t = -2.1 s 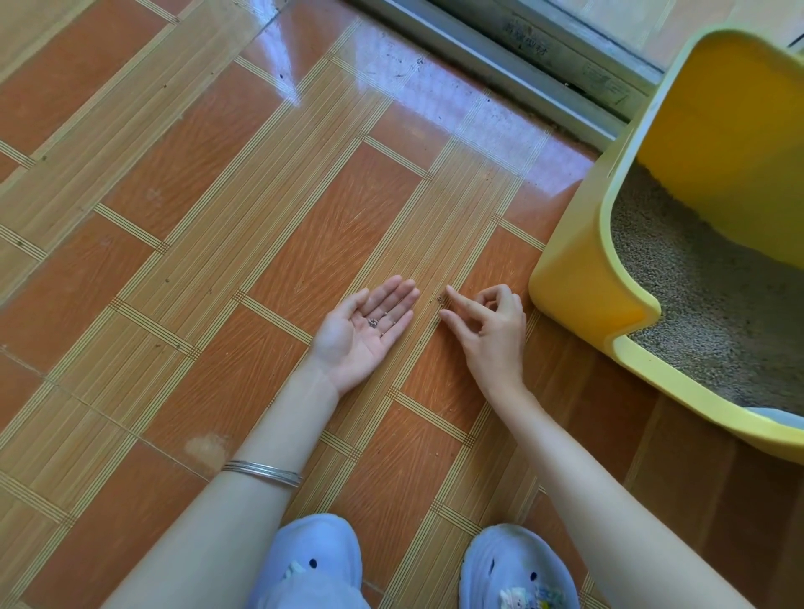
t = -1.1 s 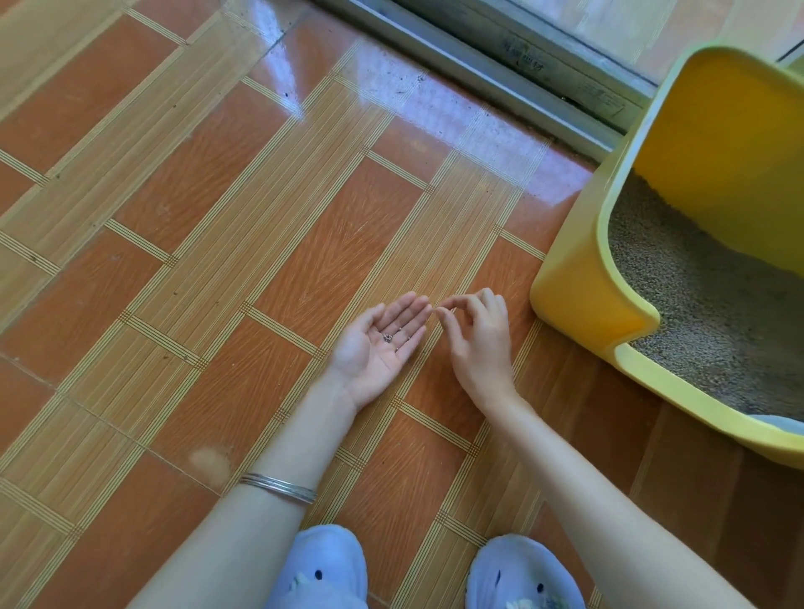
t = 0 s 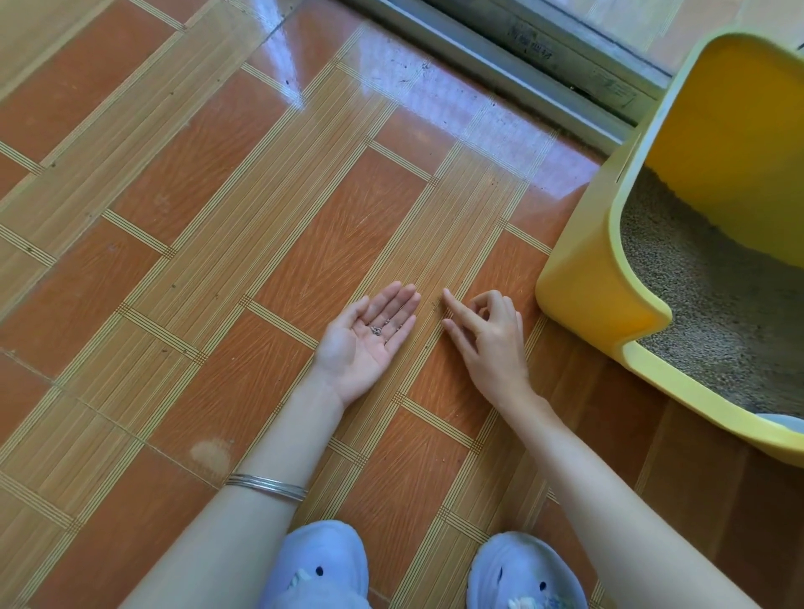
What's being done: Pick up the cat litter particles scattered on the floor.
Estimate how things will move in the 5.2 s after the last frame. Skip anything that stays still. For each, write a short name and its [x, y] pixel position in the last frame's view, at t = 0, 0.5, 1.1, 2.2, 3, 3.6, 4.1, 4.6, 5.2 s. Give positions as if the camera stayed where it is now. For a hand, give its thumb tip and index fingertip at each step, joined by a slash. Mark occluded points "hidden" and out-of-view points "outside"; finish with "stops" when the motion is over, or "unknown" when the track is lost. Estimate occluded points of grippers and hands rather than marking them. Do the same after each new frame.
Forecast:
small bunch of gray cat litter particles: [378, 330] [378, 332] [378, 337] [361, 346] [383, 354] [358, 353] [389, 375] [386, 378] [387, 386]
left hand: [377, 300]/[411, 288] [379, 299]/[410, 290] [377, 306]/[410, 297] [364, 315]/[397, 305] [382, 323]/[417, 317] [359, 320]/[393, 311] [392, 341]/[429, 334] [392, 346]/[427, 340] [390, 353]/[427, 348]
right hand: [448, 320]/[448, 289] [435, 348]/[429, 324] [427, 338]/[433, 337] [434, 335]/[440, 329] [399, 333]/[401, 333] [423, 339]/[426, 334] [406, 357]/[404, 355] [539, 375]/[538, 367] [502, 375]/[508, 348]

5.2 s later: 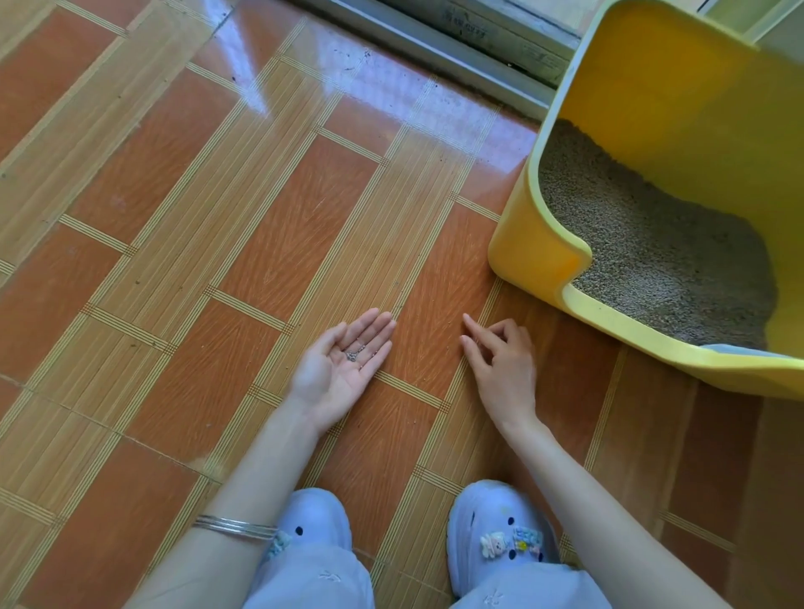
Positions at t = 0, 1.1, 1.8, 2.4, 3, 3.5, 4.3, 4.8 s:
small bunch of gray cat litter particles: [353, 357] [335, 345] [337, 345] [340, 343] [357, 325] [368, 294] [345, 271] [179, 41]
left hand: [354, 326]/[388, 317] [337, 312]/[367, 301] [336, 311]/[368, 301] [338, 312]/[369, 301] [350, 294]/[381, 283] [364, 260]/[399, 243] [345, 236]/[381, 221] outside
right hand: [463, 337]/[467, 312] [405, 311]/[396, 290] [397, 313]/[397, 302] [393, 303]/[403, 304] [369, 287]/[373, 291] [372, 294]/[379, 288] [422, 233]/[421, 204] outside

